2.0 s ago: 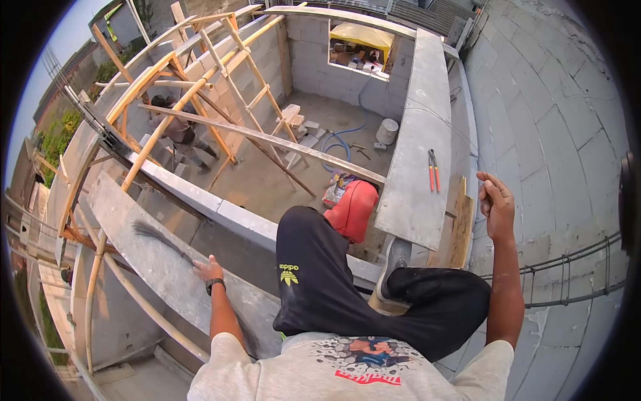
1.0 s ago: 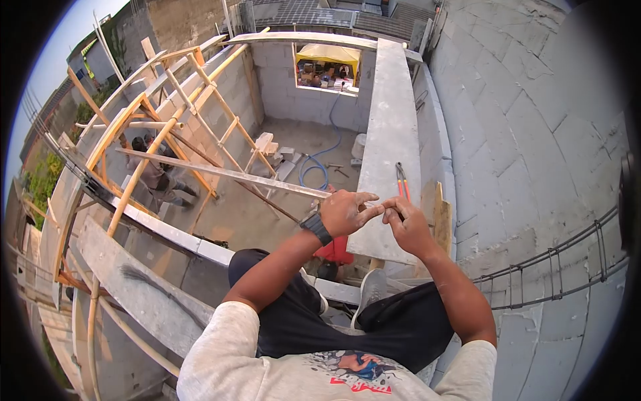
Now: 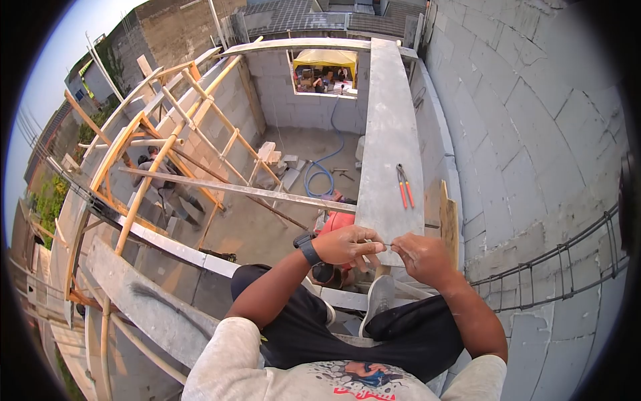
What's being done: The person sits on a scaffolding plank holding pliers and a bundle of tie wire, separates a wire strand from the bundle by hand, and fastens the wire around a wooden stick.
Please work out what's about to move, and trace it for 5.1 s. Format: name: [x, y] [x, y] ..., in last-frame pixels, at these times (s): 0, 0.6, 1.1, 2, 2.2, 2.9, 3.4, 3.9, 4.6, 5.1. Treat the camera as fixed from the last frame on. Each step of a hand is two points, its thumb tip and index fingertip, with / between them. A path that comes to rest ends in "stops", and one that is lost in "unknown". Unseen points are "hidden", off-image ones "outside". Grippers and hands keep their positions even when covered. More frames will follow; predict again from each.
thin tie wire strand: [389, 246] [394, 232] [392, 237] [388, 234] [387, 234] [387, 234] [384, 237] [389, 235] stops
left hand: [382, 245]/[379, 252] [375, 232]/[377, 231] [389, 243]/[388, 239] [380, 231]/[377, 232] [379, 234]/[374, 233] [377, 232]/[375, 233] [378, 236]/[376, 236] [380, 234]/[376, 230] stops
right hand: [397, 249]/[398, 247] [414, 237]/[414, 234] [399, 241]/[400, 239] [392, 242]/[392, 225] [392, 243]/[392, 226] [397, 244]/[393, 220] [390, 248]/[391, 229] [398, 235]/[393, 245] [396, 235]/[395, 242] [397, 237]/[405, 242]

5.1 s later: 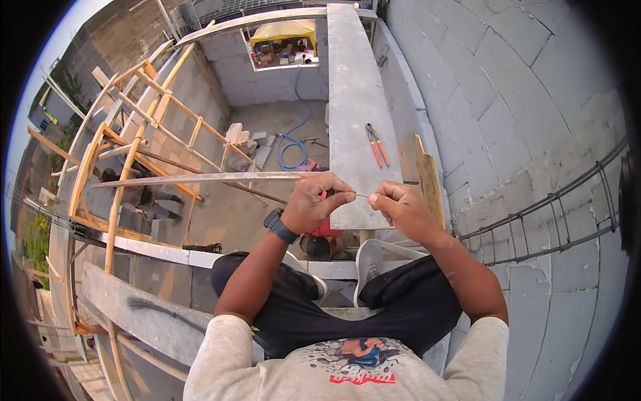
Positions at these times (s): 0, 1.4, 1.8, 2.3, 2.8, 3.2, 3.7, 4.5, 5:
thin tie wire strand: [363, 195] [361, 199] [363, 205] [352, 211] [354, 214] [345, 228] [360, 215] [369, 191] [366, 199]
left hand: [353, 198]/[349, 193] [351, 202]/[348, 197] [357, 205]/[354, 201] [339, 206]/[334, 199] [339, 208]/[336, 203] [337, 214]/[335, 211] [343, 197]/[338, 198] [338, 187]/[329, 190] [327, 186]/[306, 183]
right hand: [372, 201]/[382, 205] [374, 205]/[382, 203] [368, 210]/[370, 207] [372, 218]/[373, 217] [367, 226]/[370, 226] [355, 248]/[360, 254] [382, 229]/[387, 225] [404, 198]/[404, 197] [410, 216]/[408, 223]

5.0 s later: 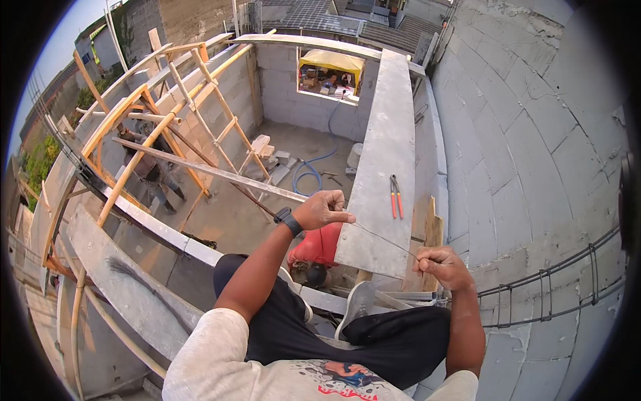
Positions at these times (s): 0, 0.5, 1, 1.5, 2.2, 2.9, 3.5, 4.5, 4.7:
thin tie wire strand: [385, 240] [369, 251] [375, 229] [386, 221] [381, 222] [374, 228] [362, 241] [367, 225] [350, 237]
left hand: [352, 220]/[333, 212] [345, 220]/[326, 209] [342, 206]/[316, 198] [345, 203]/[318, 199] [336, 191]/[311, 194] [332, 195]/[306, 193] [324, 182]/[295, 188] [312, 172]/[294, 187] [303, 170]/[288, 184]
right hand: [420, 262]/[416, 269] [399, 292]/[400, 297] [416, 256]/[416, 257] [434, 246]/[433, 251] [434, 251]/[437, 248] [430, 257]/[434, 254] [414, 287]/[415, 289] [423, 246]/[422, 249] [407, 288]/[411, 290]

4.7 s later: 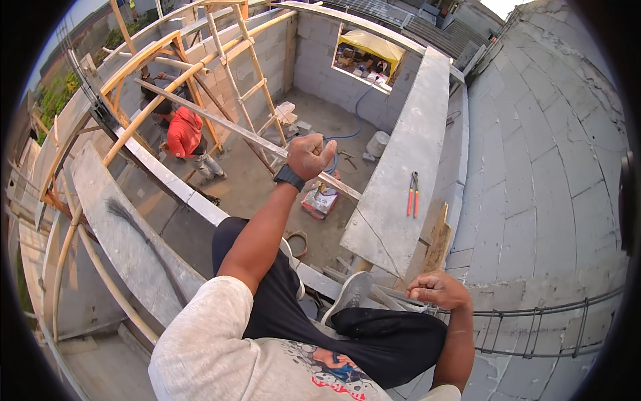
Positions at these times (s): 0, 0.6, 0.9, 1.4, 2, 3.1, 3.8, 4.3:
thin tie wire strand: [369, 226] [365, 225] [383, 212] [390, 210] [401, 197] [369, 208] [370, 203] [359, 204]
left hand: [335, 144]/[315, 155] [312, 128]/[301, 140] [320, 131]/[307, 138] [313, 138]/[299, 146] [308, 128]/[291, 141] [305, 128]/[293, 135] [290, 122]/[286, 121] [289, 118]/[286, 114]
right hand: [411, 291]/[414, 293] [419, 288]/[416, 292] [449, 251]/[447, 251] [463, 247]/[456, 252] [482, 247]/[472, 255] [434, 268]/[438, 270] [441, 280]/[440, 281] [419, 274]/[414, 272]

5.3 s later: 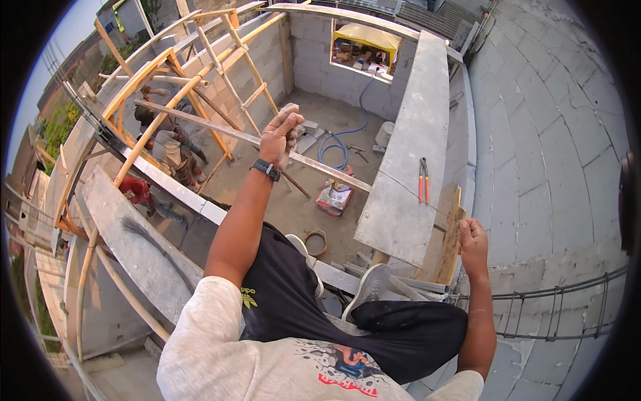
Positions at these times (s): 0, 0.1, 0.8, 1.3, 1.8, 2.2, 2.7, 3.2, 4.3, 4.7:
thin tie wire strand: [387, 175] [377, 183] [368, 191] [377, 184] [367, 187] [374, 186] [367, 188] [379, 176] [384, 172] [354, 196]
left hand: [293, 115]/[296, 111] [294, 116]/[297, 111] [290, 119]/[293, 119] [288, 124]/[290, 127] [279, 126]/[281, 127] [282, 130]/[281, 133] [272, 129]/[273, 131] [280, 136]/[280, 138] [279, 134]/[275, 138] [254, 121]/[255, 125]
right hand: [467, 221]/[460, 227] [453, 231]/[451, 240] [441, 248]/[441, 253] [461, 233]/[461, 243] [461, 243]/[462, 249] [467, 235]/[466, 242] [456, 240]/[457, 248] [479, 226]/[475, 232] [489, 230]/[480, 240] [445, 283]/[449, 289]

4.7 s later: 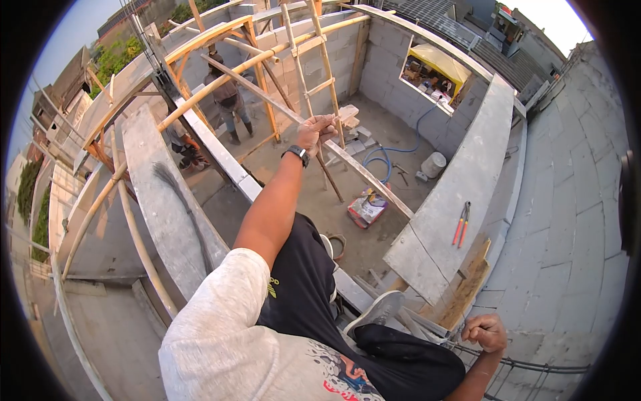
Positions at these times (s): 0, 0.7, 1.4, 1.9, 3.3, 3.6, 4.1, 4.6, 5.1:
thin tie wire strand: [409, 223] [412, 220] [416, 213] [422, 203] [425, 224] [416, 220] [426, 219] [428, 221] [394, 227]
left hand: [328, 114]/[328, 118] [322, 126]/[319, 129] [314, 118]/[314, 122] [318, 122]/[315, 125] [314, 121]/[311, 129] [325, 126]/[322, 132] [321, 128]/[319, 130] [314, 132]/[313, 132] [294, 124]/[292, 126]
right hand: [459, 330]/[459, 336] [496, 321]/[484, 327] [503, 290]/[497, 299] [519, 285]/[512, 286] [520, 328]/[510, 330] [508, 306]/[505, 311] [526, 303]/[517, 306] [536, 322]/[524, 324] [472, 329]/[472, 340]

